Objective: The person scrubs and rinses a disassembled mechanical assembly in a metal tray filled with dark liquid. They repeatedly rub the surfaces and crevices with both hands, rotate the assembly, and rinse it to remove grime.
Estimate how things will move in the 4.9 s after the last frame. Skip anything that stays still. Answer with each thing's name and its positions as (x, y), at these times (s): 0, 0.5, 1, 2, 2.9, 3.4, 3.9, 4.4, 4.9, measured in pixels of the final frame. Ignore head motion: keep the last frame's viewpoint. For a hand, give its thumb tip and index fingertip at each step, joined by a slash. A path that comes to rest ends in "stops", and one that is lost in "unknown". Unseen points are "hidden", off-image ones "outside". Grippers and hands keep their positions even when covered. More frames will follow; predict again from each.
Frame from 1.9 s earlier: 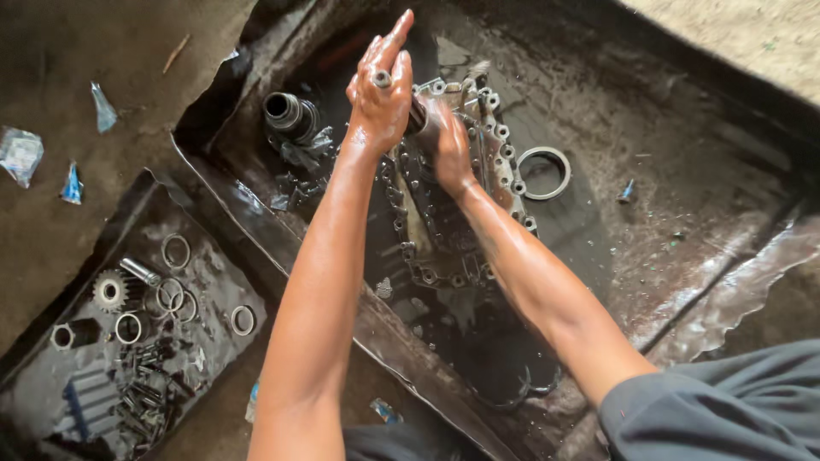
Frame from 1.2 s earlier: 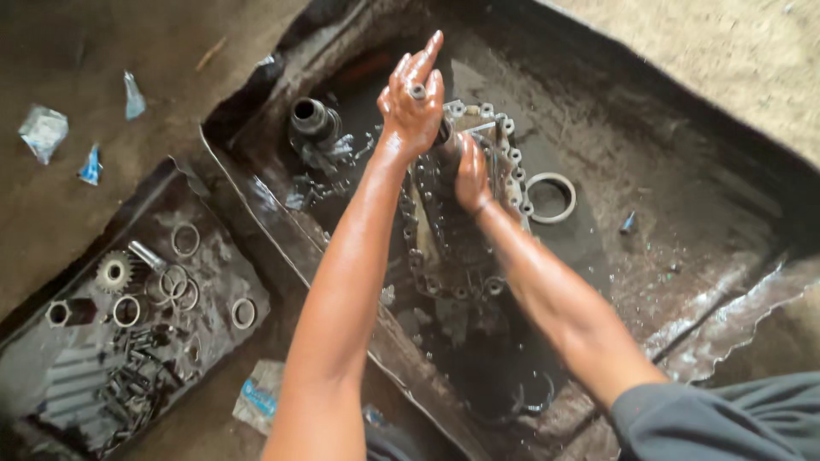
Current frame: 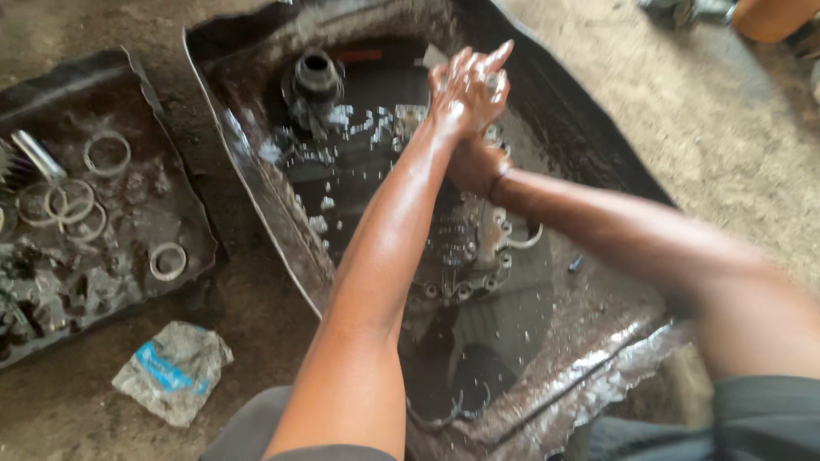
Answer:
metal gearbox housing with splined shaft: (459, 205) (462, 197) (449, 192) (456, 202) (464, 202) (465, 201) (489, 222) (505, 219) (496, 203)
dark soaked cleaning rag: hidden hidden hidden hidden (470, 157) (448, 255) (533, 320) (543, 324) (542, 313)
left hand: (502, 79)/(506, 38) (504, 78)/(502, 47) (498, 75)/(492, 36) (496, 85)/(498, 33) (481, 91)/(488, 42) (491, 73)/(499, 55) (527, 100)/(534, 109) (563, 98)/(568, 93) (554, 89)/(553, 84)
right hand: (447, 166)/(436, 147) (437, 186)/(422, 166) (460, 206)/(442, 184) (470, 222)/(466, 197) (468, 168)/(464, 161) (450, 257)/(446, 254) (534, 327)/(541, 326) (521, 332)/(554, 321) (513, 332)/(529, 314)

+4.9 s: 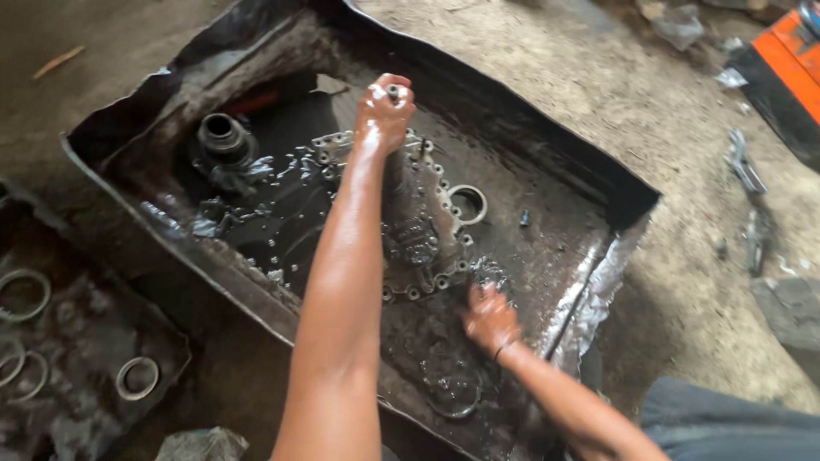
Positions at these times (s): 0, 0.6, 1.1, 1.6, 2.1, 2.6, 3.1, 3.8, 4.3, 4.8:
dark soaked cleaning rag: (484, 282) (465, 177) (407, 33) (429, 33) (482, 282) (480, 286) (473, 287) stops
left hand: (408, 93)/(406, 88) (427, 92)/(409, 88) (429, 98)/(404, 81) (421, 103)/(410, 99) (425, 112)/(420, 94) (406, 115)/(391, 88) (404, 123)/(374, 78) (406, 122)/(379, 101) (413, 119)/(374, 93) (413, 118)/(359, 85)
right hand: (468, 309)/(475, 288) (465, 159)/(450, 150) (410, 21)/(408, 13) (421, 46)/(423, 49) (475, 295)/(489, 269) (473, 302)/(478, 276) (469, 303)/(473, 278) (470, 304)/(473, 277) (469, 308)/(473, 278) (462, 308)/(470, 281)

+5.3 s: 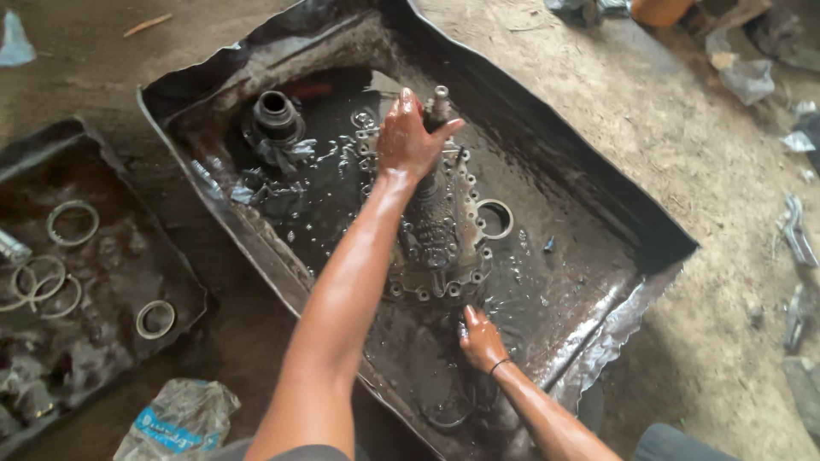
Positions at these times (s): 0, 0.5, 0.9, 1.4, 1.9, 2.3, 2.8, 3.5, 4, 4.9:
dark soaked cleaning rag: (468, 323) (491, 126) (461, 40) (480, 202) (492, 304) (489, 311) (496, 304) (491, 225) (442, 63) (485, 314)
left hand: (455, 129)/(416, 111) (461, 127)/(416, 91) (469, 131)/(435, 116) (464, 124)/(419, 101) (460, 119)/(416, 101) (458, 127)/(416, 101) (451, 125)/(405, 98) (451, 121)/(438, 76) (456, 120)/(422, 86) (445, 129)/(424, 82)
right hand: (460, 324)/(466, 305) (491, 121)/(481, 98) (470, 9)/(472, 1) (500, 129)/(496, 98) (484, 318)/(502, 287) (486, 313)/(492, 291) (479, 311)/(489, 291) (498, 205)/(481, 186) (455, 71)/(453, 68) (472, 319)/(489, 296)

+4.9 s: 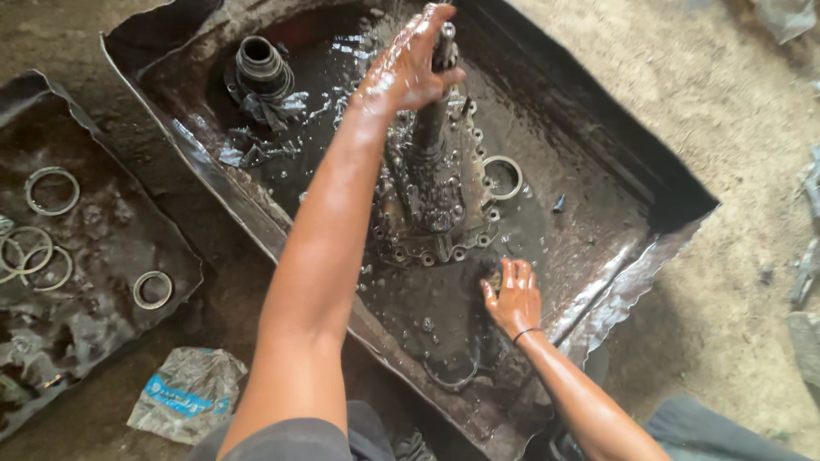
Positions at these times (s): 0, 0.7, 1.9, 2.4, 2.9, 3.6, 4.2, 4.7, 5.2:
dark soaked cleaning rag: (496, 279) (461, 284) (480, 5) (487, 175) (491, 294) (484, 298) (461, 291) (500, 19) (503, 159)
left hand: (468, 74)/(446, 15) (461, 79)/(423, 31) (476, 72)/(423, 13) (480, 71)/(426, 30) (474, 72)/(423, 23) (462, 88)/(439, 32) (465, 77)/(444, 25) (465, 70)/(447, 22) (463, 72)/(440, 24)
right hand: (482, 284)/(502, 262) (471, 283)/(472, 267) (500, 3)/outside (504, 155)/(502, 138) (495, 296)/(488, 274) (483, 303)/(472, 281) (453, 281)/(446, 282) (515, 16)/(493, 1) unknown

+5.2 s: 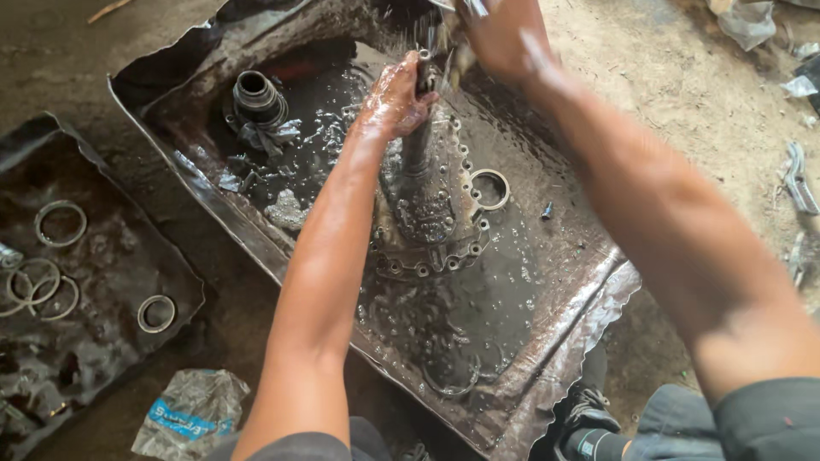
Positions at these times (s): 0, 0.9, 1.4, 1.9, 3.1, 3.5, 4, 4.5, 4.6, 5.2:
metal gearbox housing with splined shaft: (419, 179) (418, 183) (419, 182) (415, 186) (411, 189) (417, 184) (407, 176) (428, 166) (430, 166) (411, 179)
dark soaked cleaning rag: (483, 171) (500, 277) (474, 240) hidden (459, 311) (454, 298) (446, 301) stops
left hand: (441, 93)/(415, 51) (441, 94)/(415, 57) (443, 98)/(426, 50) (430, 100)/(418, 57) (429, 93)/(398, 84) (382, 103)/(340, 106) (306, 20)/(350, 41) (364, 95)/(362, 63) (394, 114)/(363, 84) (379, 82)/(372, 81)

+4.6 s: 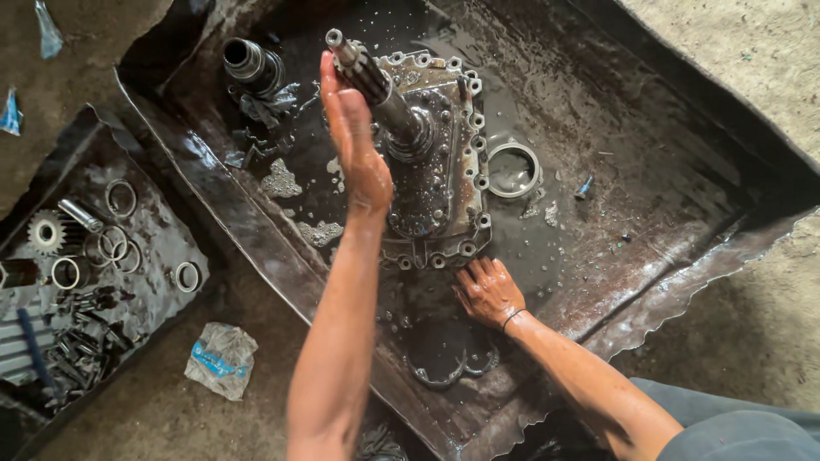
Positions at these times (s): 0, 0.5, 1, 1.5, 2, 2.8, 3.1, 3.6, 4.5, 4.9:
dark soaked cleaning rag: (474, 275) (473, 275) (471, 275) (474, 277) (470, 279) (470, 286) (478, 281) (519, 236) hidden hidden
left hand: (343, 101)/(325, 53) (359, 38)/(359, 33) (379, 36)/outside (385, 72)/(347, 70) outside/(402, 0) (393, 34)/(386, 46) (403, 35)/(399, 45) (393, 35)/(389, 51) (384, 48)/(377, 47) (385, 52)/(376, 55)
right hand: (457, 290)/(460, 271) (456, 292)/(457, 270) (454, 292)/(456, 272) (459, 290)/(459, 269) (455, 292)/(455, 269) (463, 301)/(452, 284) (457, 297)/(456, 279) (526, 232)/(512, 221) unknown

